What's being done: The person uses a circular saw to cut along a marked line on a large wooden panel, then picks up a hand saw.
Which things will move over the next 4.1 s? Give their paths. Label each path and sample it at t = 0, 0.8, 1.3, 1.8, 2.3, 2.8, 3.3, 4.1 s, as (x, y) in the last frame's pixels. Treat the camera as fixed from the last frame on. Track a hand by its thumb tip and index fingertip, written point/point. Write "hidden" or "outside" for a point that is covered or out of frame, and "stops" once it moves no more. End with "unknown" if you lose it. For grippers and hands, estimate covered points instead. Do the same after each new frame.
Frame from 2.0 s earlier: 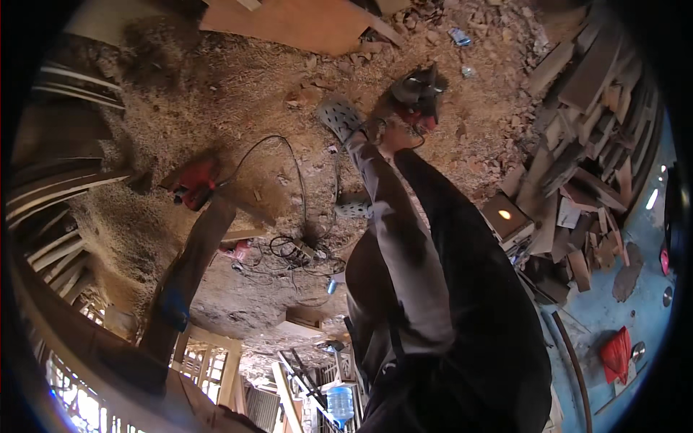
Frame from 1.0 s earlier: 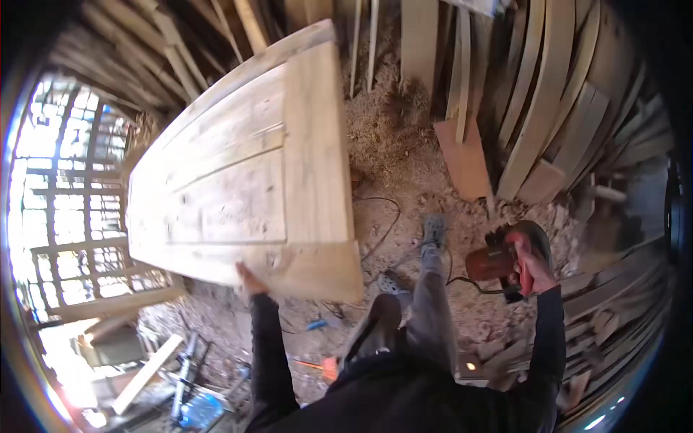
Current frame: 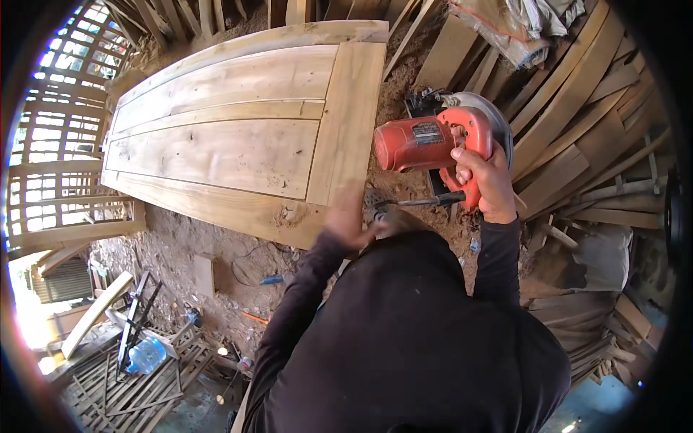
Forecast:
red circular saw with black cord: (446, 146) (401, 98) (362, 67) (357, 66) (354, 64) (349, 58) (347, 50) (364, 45)
left hand: (377, 218)/(356, 179) (305, 288)/(291, 290) (212, 212)/(219, 222) (219, 199)/(223, 220) (220, 200)/(222, 223) (224, 211)/(224, 231) (224, 213)/(223, 233) (218, 205)/(219, 210)
right hand: (459, 147)/(458, 136) (400, 100)/(402, 88) (325, 70)/(340, 64) (309, 66)/(326, 55) (310, 64)/(333, 54) (325, 68)/(340, 56) (329, 57)/(341, 48) (324, 43)/(338, 37)

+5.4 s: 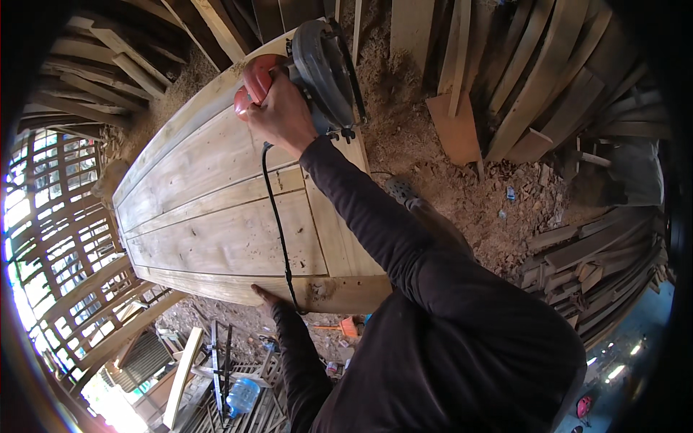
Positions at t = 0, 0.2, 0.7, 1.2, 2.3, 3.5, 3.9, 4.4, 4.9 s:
red circular saw with black cord: (300, 81) (297, 80) (295, 76) (292, 70) (292, 55) (286, 42) (282, 33) (353, 24) (502, 182)
left hand: (251, 282)/(260, 283) (252, 284)/(254, 284) (252, 285)/(254, 283) (251, 282)/(259, 285) (252, 286)/(252, 282) (255, 286)/(258, 286) (256, 291)/(255, 287) (260, 287)/(259, 283) (263, 293)/(263, 290)
right hand: (251, 104)/(265, 82) (250, 101)/(263, 82) (254, 90)/(267, 79) (259, 85)/(266, 72) (255, 66)/(261, 53) (249, 55)/(268, 36) (238, 41)/(248, 34) (358, 16)/(356, 3) (503, 170)/(506, 165)

